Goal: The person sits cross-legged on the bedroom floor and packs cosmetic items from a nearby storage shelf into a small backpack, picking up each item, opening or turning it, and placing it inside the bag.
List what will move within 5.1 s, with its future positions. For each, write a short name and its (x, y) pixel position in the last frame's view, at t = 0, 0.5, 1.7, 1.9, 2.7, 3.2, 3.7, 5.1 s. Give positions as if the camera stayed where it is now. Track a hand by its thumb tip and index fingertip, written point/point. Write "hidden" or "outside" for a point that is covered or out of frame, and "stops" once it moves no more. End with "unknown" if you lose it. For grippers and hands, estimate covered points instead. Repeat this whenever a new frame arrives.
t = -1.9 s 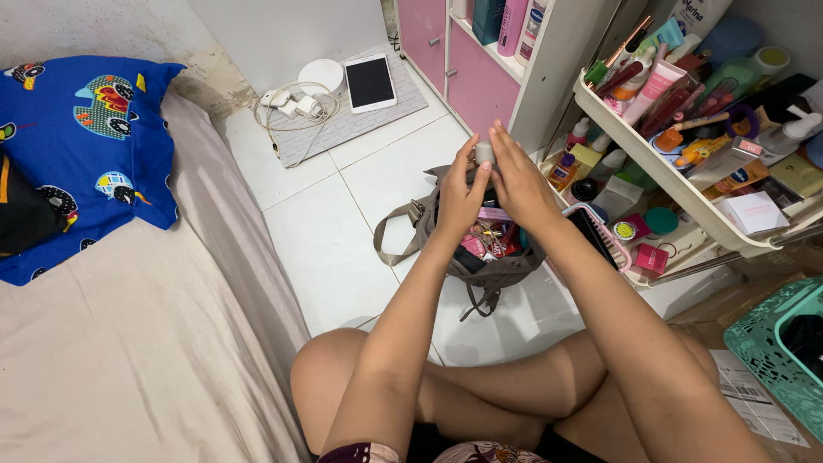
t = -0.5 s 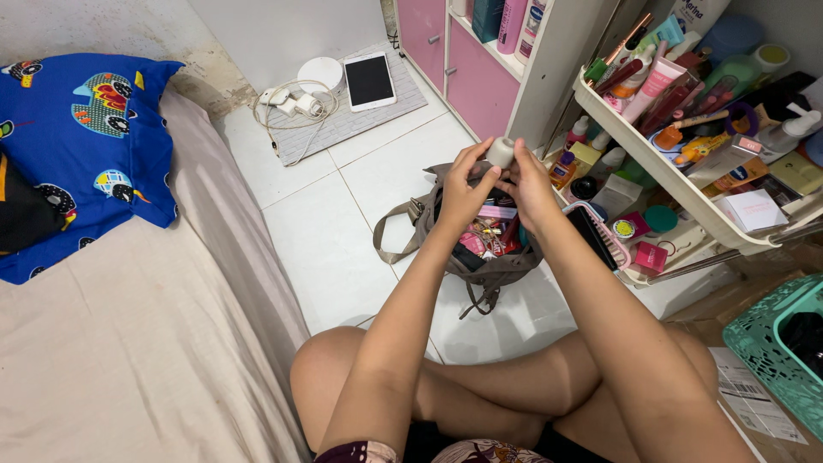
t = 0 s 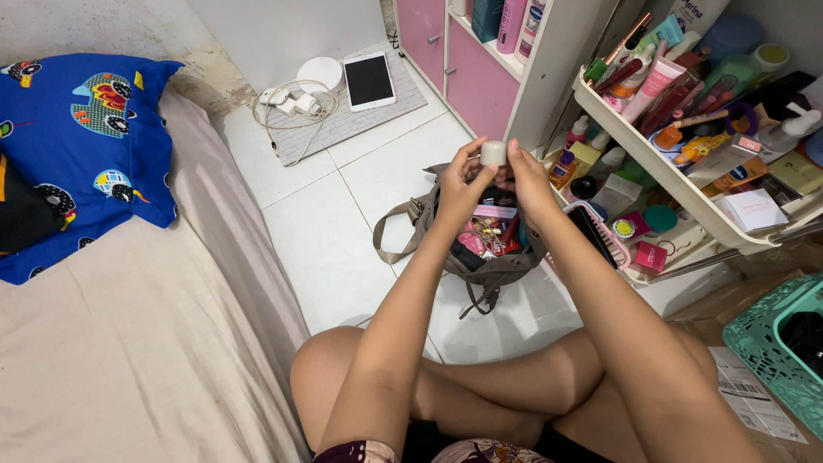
small grey-white cosmetic jar: (492, 153) (490, 149) (486, 142) (486, 143) (497, 150) (546, 114) (624, 70) hidden
left hand: (495, 167)/(486, 139) (487, 163)/(482, 138) (479, 145)/(482, 138) (479, 147)/(482, 143) (479, 150)/(482, 150) (533, 100)/(552, 105) (600, 87)/(631, 31) (754, 49)/(791, 12)
right hand: (513, 140)/(493, 151) (491, 167)/(491, 130) (488, 165)/(497, 132) (488, 165)/(495, 134) (513, 147)/(500, 140) (542, 134)/(552, 90) (625, 91)/(638, 35) (777, 49)/(792, 19)

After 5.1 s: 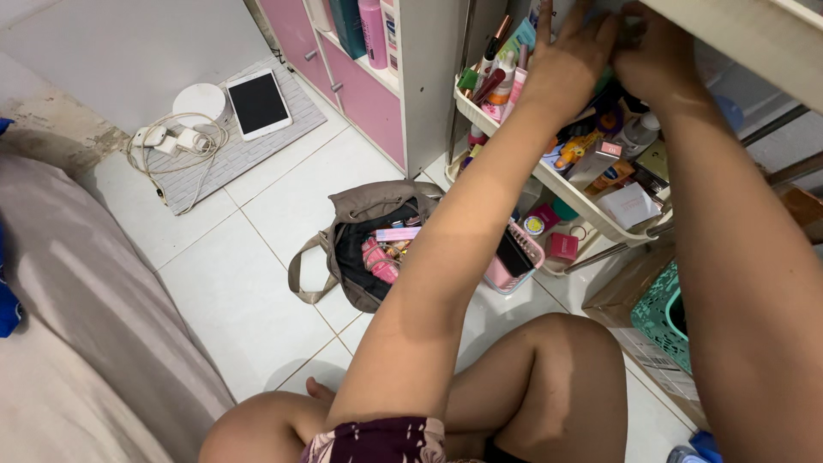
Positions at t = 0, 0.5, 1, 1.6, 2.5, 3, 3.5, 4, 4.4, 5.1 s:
left hand: (593, 51)/(615, 13) (601, 45)/(605, 36) (586, 52)/(616, 7) (399, 102)/(372, 48) (361, 175)/(340, 134) (385, 245)/(373, 216) (387, 247)/(375, 216) (390, 246)/(373, 215) (388, 248)/(374, 216) (390, 254)/(382, 226)
right hand: (617, 45)/(624, 15) (613, 43)/(623, 41) (617, 31)/(621, 1) (394, 82)/(417, 39) (360, 174)/(363, 133) (385, 247)/(384, 219) (386, 250)/(385, 225) (426, 259)/(401, 252) (409, 250)/(399, 245) (399, 224)/(402, 219)

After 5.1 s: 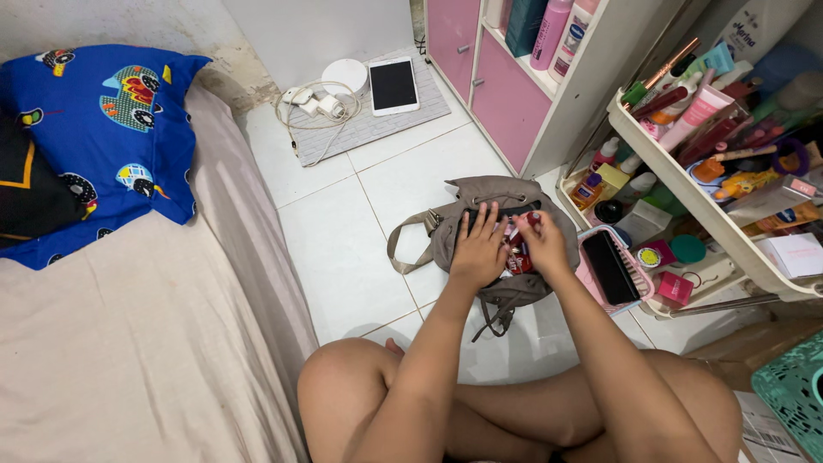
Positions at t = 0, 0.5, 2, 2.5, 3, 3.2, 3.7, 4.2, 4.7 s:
dark red lip tint tube with rose-gold cap: (525, 223) (516, 172) (513, 174) (499, 194) (513, 179) (515, 183) (512, 187) (516, 189) (526, 187)
left hand: (506, 246)/(504, 218) (500, 179)/(525, 175) (479, 172)/(477, 159) (504, 156)/(507, 149) (504, 181)/(521, 175) (502, 185)/(515, 185) (509, 167)/(504, 163) (521, 172)/(518, 161) (522, 194)/(521, 165)
right hand: (520, 220)/(522, 216) (509, 219)/(502, 194) (540, 177)/(541, 162) (500, 221)/(499, 205) (510, 214)/(510, 200) (532, 199)/(541, 186) (530, 204)/(526, 196) (523, 212)/(518, 200) (531, 203)/(518, 204)

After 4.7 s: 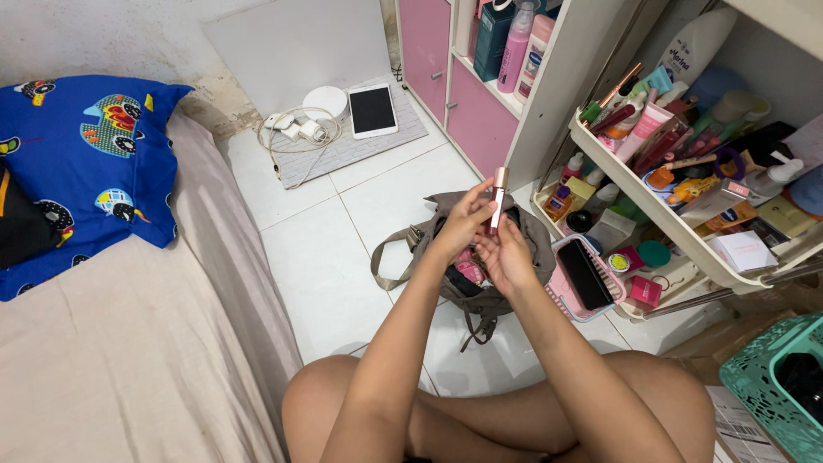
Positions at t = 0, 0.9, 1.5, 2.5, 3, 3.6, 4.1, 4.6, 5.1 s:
dark red lip tint tube with rose-gold cap: (498, 199) (486, 205) (496, 196) (485, 194) (479, 186) (480, 193) (546, 185) (694, 130) (779, 120)
left hand: (494, 206)/(492, 180) (468, 205)/(451, 172) (482, 219)/(493, 200) (477, 216)/(479, 195) (460, 183)/(458, 159) (462, 185)/(461, 167) (518, 196)/(519, 192) (654, 167)/(662, 136) (660, 204)/(687, 186)
right hand: (503, 215)/(492, 216) (507, 215)/(524, 192) (506, 181)/(510, 136) (500, 180)/(490, 161) (498, 204)/(501, 194) (504, 204)/(500, 198) (561, 179)/(563, 165) (710, 120)/(724, 94) (766, 121)/(783, 111)

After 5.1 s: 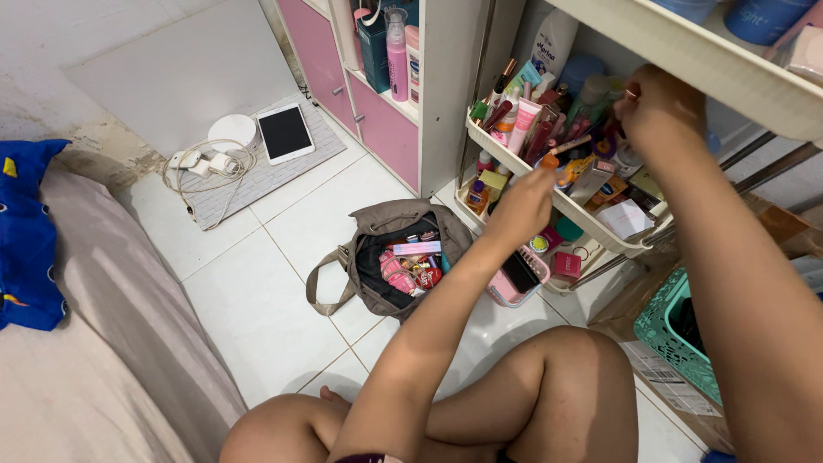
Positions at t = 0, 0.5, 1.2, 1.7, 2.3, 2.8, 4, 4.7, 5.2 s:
dark red lip tint tube with rose-gold cap: (626, 103) (617, 132) (622, 120) hidden hidden hidden hidden hidden hidden
left hand: (547, 193)/(566, 173) (540, 222)/(562, 190) (538, 223)/(561, 189) (531, 227)/(552, 193) (396, 205)/(371, 166) (384, 218)/(358, 179) (403, 270)/(394, 246) stops
right hand: (617, 105)/(628, 94) (622, 117)/(631, 102) (616, 127)/(638, 106) (594, 140)/(603, 105) (389, 192)/(395, 148) (369, 207)/(377, 162) (425, 272)/(414, 252) (423, 275)/(417, 265) (416, 286)/(423, 267)

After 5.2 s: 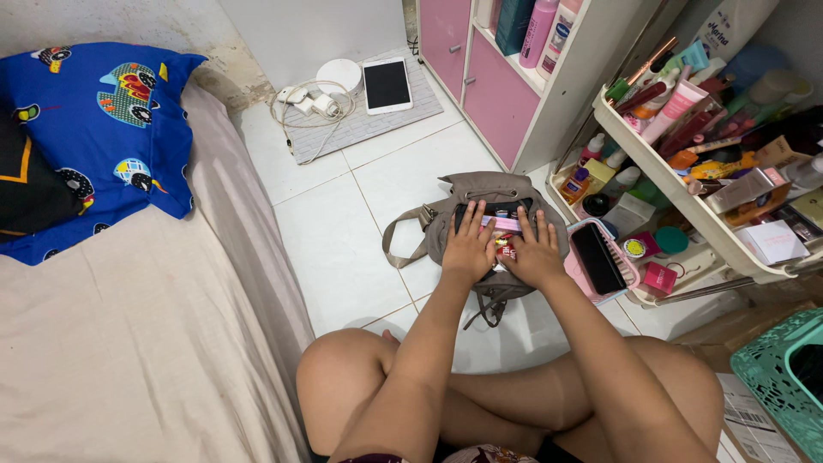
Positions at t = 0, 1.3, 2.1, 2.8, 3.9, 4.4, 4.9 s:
round red 'One HEART' pin badge: (507, 252) (507, 158) (506, 154) (508, 163) (501, 166) (502, 163) (498, 158)
left hand: (492, 241)/(492, 218) (477, 147)/(498, 138) (474, 158)/(497, 154) (488, 173)/(485, 149) (496, 179)/(493, 171) (481, 167)/(494, 167) (498, 176)/(500, 168)
right hand: (501, 258)/(511, 242) (543, 134)/(504, 124) (503, 173)/(485, 155) (522, 153)/(510, 127) (526, 146)/(499, 147) (528, 144)/(497, 151) (511, 151)/(499, 145)

